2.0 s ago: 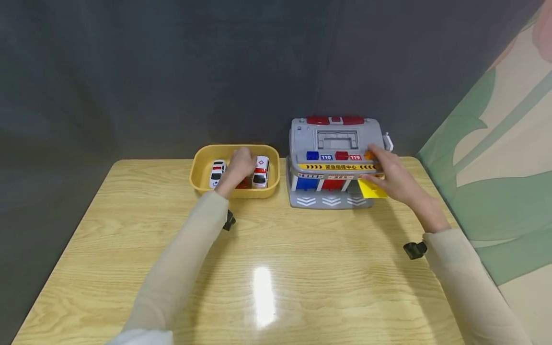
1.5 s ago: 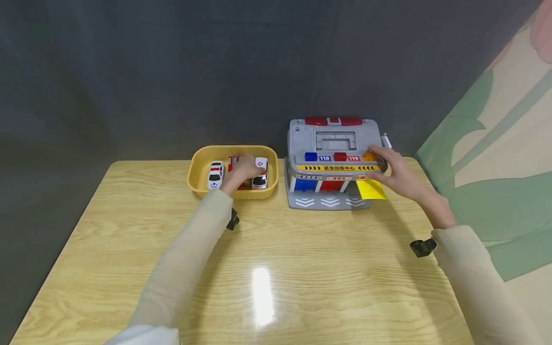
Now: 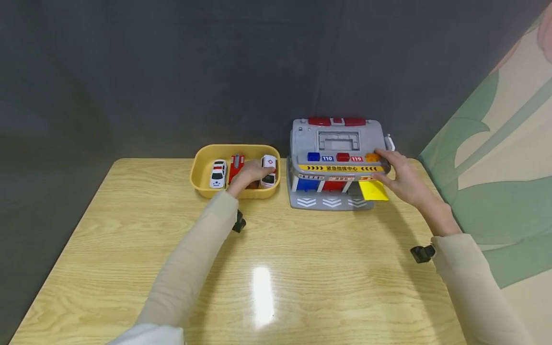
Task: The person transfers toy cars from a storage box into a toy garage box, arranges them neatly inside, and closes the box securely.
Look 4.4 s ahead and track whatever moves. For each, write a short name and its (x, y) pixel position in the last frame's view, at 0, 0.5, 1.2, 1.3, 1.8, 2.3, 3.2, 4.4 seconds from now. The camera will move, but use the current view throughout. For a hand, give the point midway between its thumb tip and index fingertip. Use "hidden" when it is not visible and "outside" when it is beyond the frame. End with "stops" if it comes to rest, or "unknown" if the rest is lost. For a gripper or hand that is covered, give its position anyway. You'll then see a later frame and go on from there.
white toy ambulance: (268, 171) (266, 168) (267, 161) (267, 160) (273, 167) (279, 181) (303, 207) (354, 215)
left hand: (275, 173) (270, 173) (269, 164) (270, 164) (275, 171) (280, 187) (303, 212) (357, 221)

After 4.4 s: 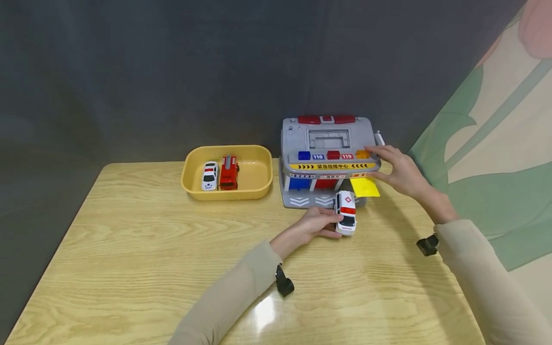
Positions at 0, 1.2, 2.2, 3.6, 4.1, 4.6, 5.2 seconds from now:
white toy ambulance: (346, 213) (356, 202) (351, 192) (349, 187) stops
left hand: (349, 219) (360, 206) (359, 202) (352, 192) (349, 189) (350, 188) (343, 193)

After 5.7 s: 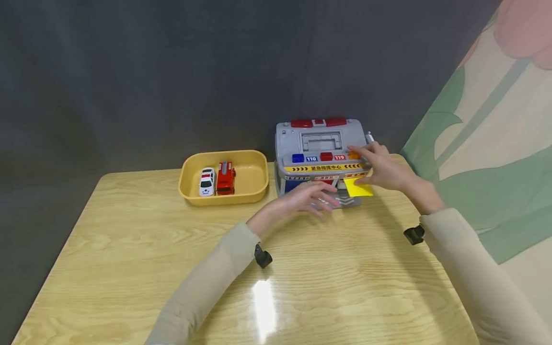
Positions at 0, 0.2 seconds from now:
left hand: (339, 187) (337, 175)

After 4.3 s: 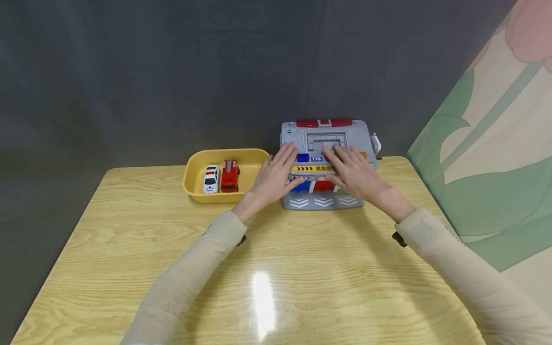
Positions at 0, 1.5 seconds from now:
red toy garage door: (323, 186) (334, 190)

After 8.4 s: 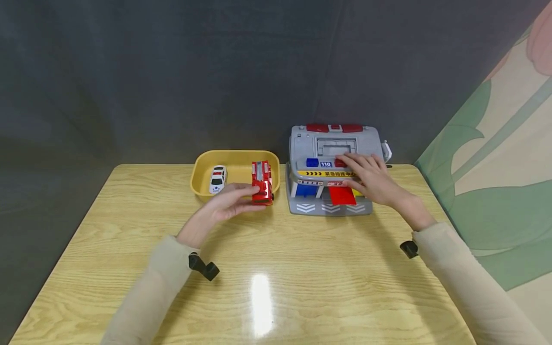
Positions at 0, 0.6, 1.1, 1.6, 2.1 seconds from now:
red toy fire truck: (262, 183) (281, 203) (293, 210) (309, 210) (323, 211)
left hand: (267, 189) (286, 208) (297, 215) (312, 216) (327, 217)

